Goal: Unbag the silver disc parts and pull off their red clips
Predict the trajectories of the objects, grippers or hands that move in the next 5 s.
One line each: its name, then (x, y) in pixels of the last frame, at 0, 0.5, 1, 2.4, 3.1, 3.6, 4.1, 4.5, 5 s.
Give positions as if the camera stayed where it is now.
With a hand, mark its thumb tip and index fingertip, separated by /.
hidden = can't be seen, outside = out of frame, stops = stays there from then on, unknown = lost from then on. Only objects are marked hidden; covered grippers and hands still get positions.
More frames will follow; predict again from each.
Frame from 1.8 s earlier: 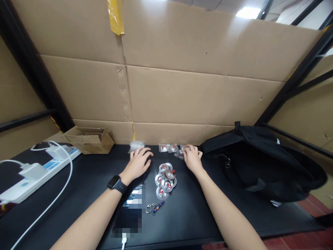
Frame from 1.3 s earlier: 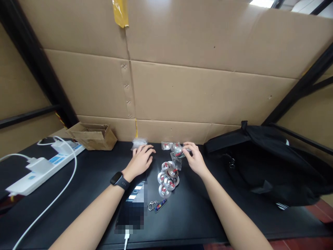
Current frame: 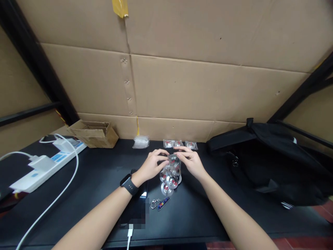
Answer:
small clear plastic bag: (173, 162) (173, 158) (169, 162) (141, 140) (141, 141) (143, 139) (142, 142) hidden hidden
small clear plastic bag: (178, 144) (178, 144) (178, 144) (178, 144) (178, 144) (178, 144) (179, 146) (179, 149) (180, 154)
silver metal disc: (173, 162) (173, 160) (169, 164) (157, 164) stops
silver metal disc: (178, 144) (178, 144) (178, 144) (178, 144) (178, 144) (178, 144) (179, 146) (179, 149) (182, 155)
left hand: (168, 162)/(171, 161) (167, 158)/(172, 156) (165, 156)/(166, 153) (140, 147)/(141, 149) (142, 144)/(142, 148) (140, 147)/(144, 137) (141, 145)/(145, 141) (143, 149)/(148, 144) (144, 149)/(149, 144)
right hand: (177, 154)/(173, 155) (178, 152)/(173, 152) (174, 156)/(171, 156) (178, 151)/(173, 156) (178, 152)/(173, 160) (183, 153)/(180, 149) (181, 156)/(178, 150) (182, 155)/(179, 149) (183, 158)/(182, 156)

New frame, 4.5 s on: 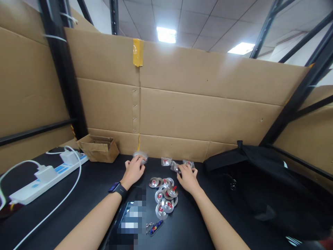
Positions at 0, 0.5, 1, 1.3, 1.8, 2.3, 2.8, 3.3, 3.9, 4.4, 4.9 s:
small clear plastic bag: (175, 167) (177, 173) (181, 175) (170, 178) (168, 178) (166, 170) (164, 173) (165, 169) (141, 157) (141, 156) hidden
silver metal disc: (176, 167) (179, 173) (183, 174) (170, 181) (168, 181) (165, 179) (164, 181) (153, 179) (142, 176) stops
left hand: (141, 165)/(146, 161) (143, 165)/(148, 161) (149, 168)/(155, 167) (164, 179)/(164, 175) (165, 184)/(166, 184) (161, 172)/(159, 168) (161, 179)/(166, 163) (163, 183)/(168, 179) (138, 164)/(142, 161) (142, 164)/(144, 160) (139, 171)/(144, 169)
right hand: (179, 174)/(176, 168) (180, 177)/(179, 176) (187, 169)/(186, 172) (175, 172)/(174, 174) (172, 175)/(171, 177) (173, 173)/(177, 165) (171, 176)/(169, 171) (170, 180)/(171, 162) (173, 174)/(171, 166) (174, 177)/(171, 169) (170, 168)/(165, 159)

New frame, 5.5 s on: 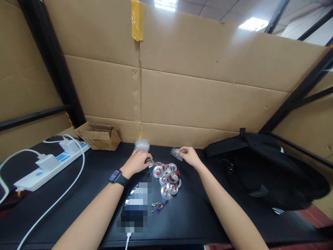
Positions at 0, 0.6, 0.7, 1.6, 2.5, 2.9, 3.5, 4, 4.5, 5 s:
small clear plastic bag: (176, 153) (172, 169) (173, 169) (173, 158) (171, 156) (158, 151) (143, 145) (144, 144) hidden hidden
small clear plastic bag: (191, 150) (191, 150) (191, 150) (191, 150) (191, 150) (191, 150) (187, 150) (184, 155) (176, 157) (171, 163)
silver metal disc: (177, 153) (172, 172) (173, 172) (172, 166) (170, 167) (160, 165) (149, 163) (149, 163) hidden hidden
silver metal disc: (191, 150) (191, 150) (191, 150) (191, 150) (191, 150) (191, 150) (187, 150) (185, 155) (177, 157) (171, 165)
left hand: (150, 161)/(152, 160) (167, 176)/(169, 166) (168, 173)/(169, 168) (166, 160)/(163, 161) (167, 167)/(171, 162) (154, 157)/(156, 159) (138, 155)/(145, 151) (139, 155)/(146, 149) (161, 155)/(163, 152) (166, 164)/(168, 164)
right hand: (178, 153)/(177, 153) (174, 163)/(174, 165) (175, 162)/(174, 164) (177, 160)/(178, 156) (175, 164)/(176, 147) (177, 162)/(176, 148) (190, 157)/(186, 150) (188, 159)/(184, 153) (180, 157)/(182, 154) (176, 160)/(176, 160)

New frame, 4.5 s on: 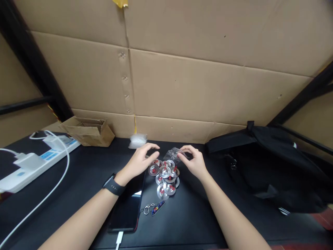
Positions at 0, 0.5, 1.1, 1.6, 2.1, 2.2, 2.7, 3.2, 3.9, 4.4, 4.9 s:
small clear plastic bag: (173, 155) (167, 161) (169, 152) (168, 154) (168, 151) (169, 150) (164, 151) (139, 141) hidden hidden hidden
silver metal disc: (174, 155) (167, 164) (168, 161) (167, 162) (168, 163) (168, 163) (155, 162) (144, 161) (144, 161) (147, 157) (161, 167)
left hand: (156, 153)/(158, 150) (162, 162)/(164, 163) (161, 157)/(160, 151) (159, 158)/(164, 157) (159, 160)/(161, 146) (164, 172)/(168, 156) (160, 164)/(166, 162) (136, 149)/(140, 146) (143, 158)/(142, 158) (146, 154)/(145, 156) (164, 163)/(163, 165)
right hand: (178, 154)/(180, 152) (173, 158)/(173, 159) (176, 155)/(183, 144) (174, 157)/(177, 157) (174, 158)/(175, 145) (174, 158)/(176, 144) (173, 161)/(170, 151) (170, 164)/(168, 152) (171, 164)/(168, 155) (171, 166)/(167, 158) (162, 175)/(166, 167)

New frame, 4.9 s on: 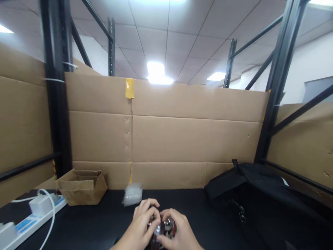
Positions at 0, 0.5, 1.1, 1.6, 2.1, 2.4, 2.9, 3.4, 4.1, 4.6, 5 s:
silver metal disc: (158, 228) (161, 218) (165, 223) (189, 212) hidden hidden hidden hidden hidden hidden hidden
silver metal disc: hidden hidden (144, 242) (144, 239) (145, 233) (148, 220) (163, 222) (190, 215) (190, 216) stops
small red clip: hidden (166, 216) (158, 214) hidden hidden hidden hidden hidden hidden hidden hidden
small red clip: hidden hidden hidden (147, 236) (147, 230) (151, 227) (158, 221) (140, 221) (139, 221) (139, 220) hidden
left hand: (160, 221)/(159, 224) (161, 223)/(163, 222) (153, 224)/(153, 224) (146, 234)/(144, 232) (143, 232)/(143, 235) (145, 216)/(149, 217) (153, 216)/(155, 216) (138, 214)/(136, 217) (143, 217)/(141, 214) (137, 217)/(138, 219) (146, 220)/(150, 217)
right hand: (158, 242)/(162, 227) (160, 233)/(161, 207) (168, 230)/(164, 209) (188, 222)/(189, 214) (179, 208)/(178, 203) (167, 224)/(168, 203) (164, 233)/(162, 212) (194, 222)/(191, 212) (192, 223)/(188, 212) (191, 224)/(188, 216) (189, 218)/(187, 211)

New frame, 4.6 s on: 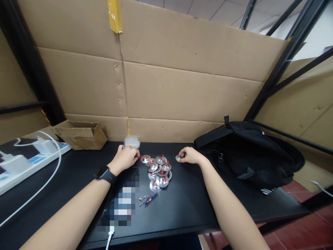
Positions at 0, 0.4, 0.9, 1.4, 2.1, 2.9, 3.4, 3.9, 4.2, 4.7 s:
silver metal disc: (145, 159) (146, 159) (149, 161) (155, 160) (158, 152) (176, 151) (179, 158) (179, 158) hidden hidden
silver metal disc: hidden hidden hidden hidden hidden (160, 160) (160, 160) (160, 160) (160, 160) (159, 153)
small red clip: (145, 158) (146, 158) (150, 156) (156, 154) (161, 152) (140, 157) (140, 157) (140, 157) (140, 157) hidden
left hand: (137, 157)/(138, 158) (144, 158)/(148, 157) (149, 158)/(148, 159) (154, 154)/(156, 154) (154, 154)/(155, 151) (137, 157)/(136, 157) (139, 173)/(131, 169) (140, 176)/(138, 171) (140, 166)/(136, 163) (154, 156)/(155, 152)
right hand: (180, 162)/(179, 158) (179, 158)/(179, 155) (176, 155)/(174, 152) (155, 164)/(158, 153) (157, 158)/(162, 147) (176, 156)/(175, 151) (180, 162)/(179, 157) (178, 159)/(176, 154) (164, 159)/(160, 152) (163, 152)/(162, 153)

